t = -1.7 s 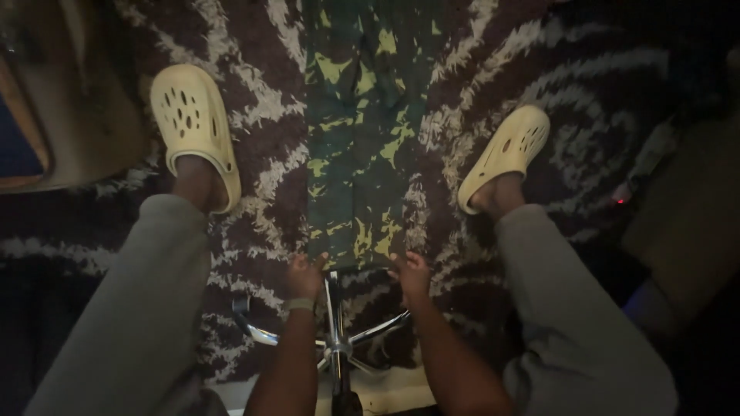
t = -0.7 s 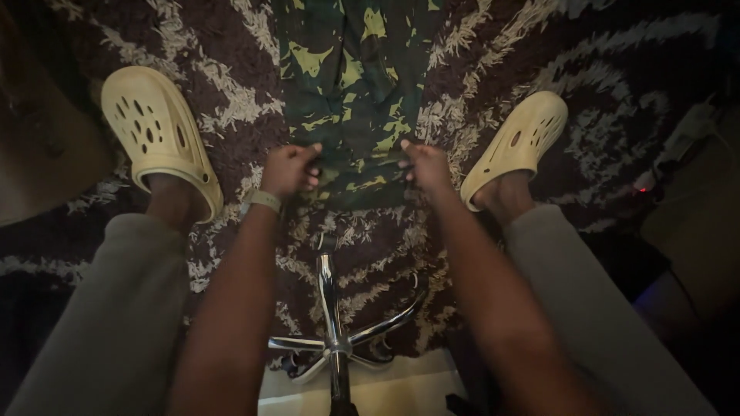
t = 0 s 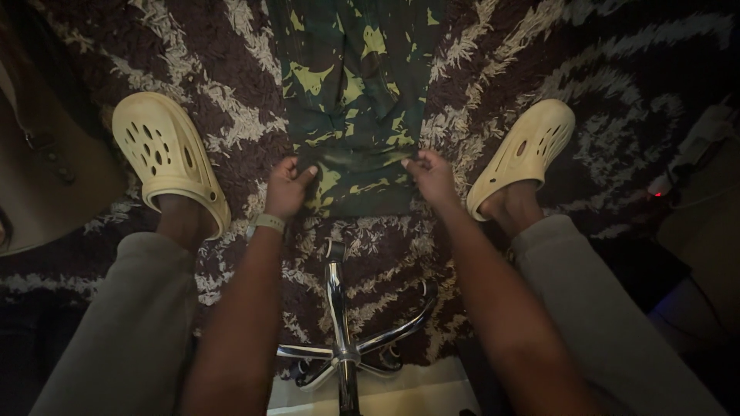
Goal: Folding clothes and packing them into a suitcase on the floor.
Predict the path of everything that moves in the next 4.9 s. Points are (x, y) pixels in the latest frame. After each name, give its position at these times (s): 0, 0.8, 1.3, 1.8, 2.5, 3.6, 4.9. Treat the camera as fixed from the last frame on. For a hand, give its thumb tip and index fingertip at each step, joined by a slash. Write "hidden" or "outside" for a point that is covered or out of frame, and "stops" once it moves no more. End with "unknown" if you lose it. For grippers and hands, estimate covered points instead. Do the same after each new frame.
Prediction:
green camouflage T-shirt: (355, 98) (356, 103) (354, 105) (353, 101) (355, 106) (341, 31) (350, 49)
left hand: (315, 168)/(314, 163) (312, 192)/(311, 201) (317, 198)/(307, 199) (315, 218)/(301, 212) (310, 234)/(305, 235) (292, 62)/(273, 63) (317, 112)/(266, 83)
right hand: (403, 161)/(407, 160) (397, 207)/(403, 212) (396, 209)/(401, 211) (392, 213)/(402, 213) (399, 223)/(401, 233) (397, 63)/(402, 74) (397, 110)/(424, 84)

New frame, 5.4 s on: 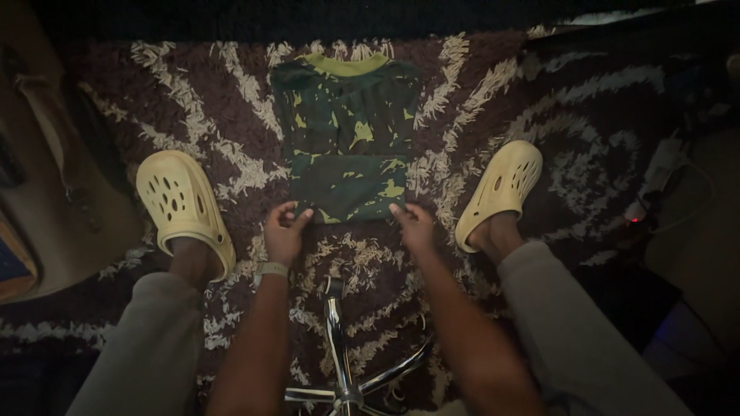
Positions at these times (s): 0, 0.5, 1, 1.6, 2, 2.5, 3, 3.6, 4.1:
green camouflage T-shirt: (347, 139) (345, 133) (351, 136) (351, 220) (346, 192) (346, 159) (339, 154) (338, 153) (343, 137)
left hand: (309, 213)/(294, 205) (307, 211)/(296, 207) (308, 208)/(309, 211) (311, 278)/(296, 282) (296, 195)/(298, 204) (297, 138)/(287, 150) (279, 126)/(276, 141) (283, 133)/(264, 134) (344, 168)/(312, 116)
right hand: (392, 209)/(399, 207) (385, 214)/(395, 211) (392, 211)/(396, 217) (401, 271)/(414, 274) (401, 193)/(400, 194) (398, 131)/(402, 137) (394, 122)/(403, 128) (391, 126)/(407, 109) (358, 135)/(379, 86)

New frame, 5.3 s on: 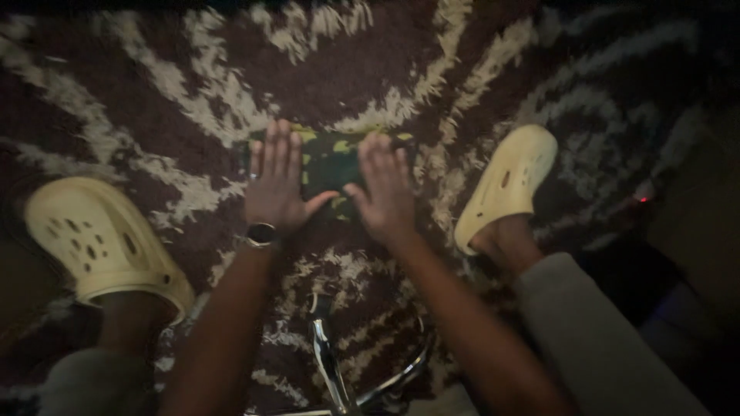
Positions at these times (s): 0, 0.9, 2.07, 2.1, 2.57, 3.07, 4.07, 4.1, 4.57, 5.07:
green camouflage T-shirt: (332, 171) (315, 185) (349, 178) (348, 178) (345, 183) outside hidden hidden hidden hidden
left hand: (334, 193)/(291, 129) (299, 192)/(240, 169) (354, 214)/(340, 218) (353, 214)/(339, 216) (362, 221)/(349, 213) outside unknown
right hand: (353, 180)/(371, 138) (352, 172)/(363, 126) (340, 202)/(354, 156) (341, 201)/(355, 156) (352, 183)/(365, 165) outside outside unknown

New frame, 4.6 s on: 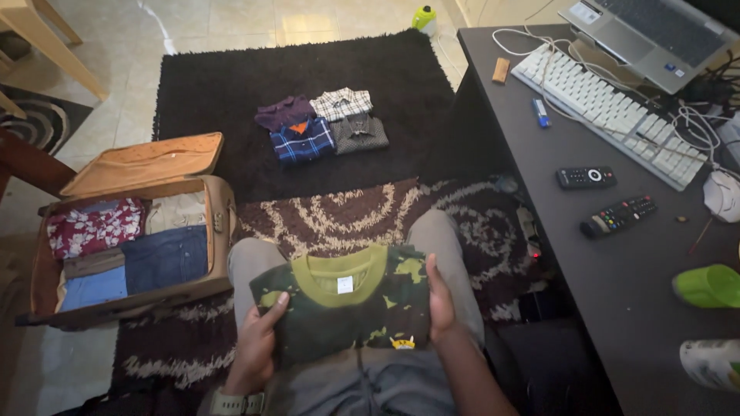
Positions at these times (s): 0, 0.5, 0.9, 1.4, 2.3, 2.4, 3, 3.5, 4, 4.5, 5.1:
green camouflage T-shirt: (346, 305) (355, 316) (357, 314) (329, 266) (307, 73) (306, 71) (325, 55) (361, 66) (404, 83) (406, 86) (427, 90)
left hand: (284, 298)/(293, 293) (274, 304)/(299, 299) (260, 301)/(292, 294) (277, 198)/(328, 181) (250, 46)/(276, 51) (266, 48)/(276, 57) (298, 42)/(295, 39) (344, 54)/(337, 51) (389, 81)/(384, 75) (384, 95)/(380, 92) (332, 126)/(332, 130)
right hand: (436, 260)/(395, 265) (415, 268)/(395, 273) (413, 258)/(396, 265) (396, 237)/(373, 233) (340, 57)/(334, 59) (338, 50)/(332, 53) (345, 34)/(345, 38) (378, 50)/(379, 51) (417, 79)/(418, 76) (417, 78)/(428, 68) (368, 66)/(377, 64)

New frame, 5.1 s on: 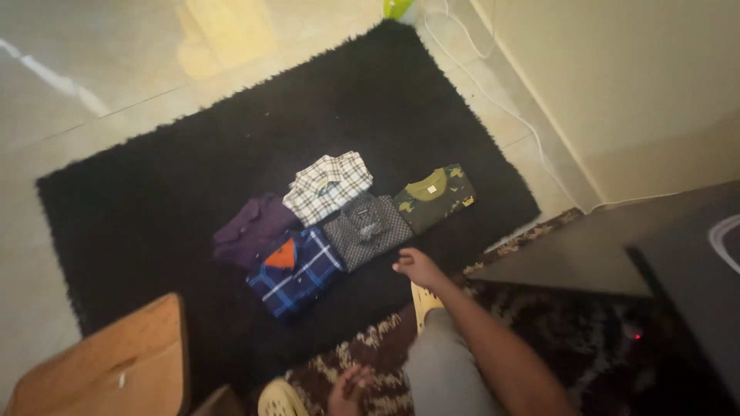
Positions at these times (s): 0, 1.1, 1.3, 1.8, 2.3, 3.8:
left hand: (363, 376)/(359, 364) outside outside outside outside outside
right hand: (397, 267)/(406, 247) outside outside outside outside outside

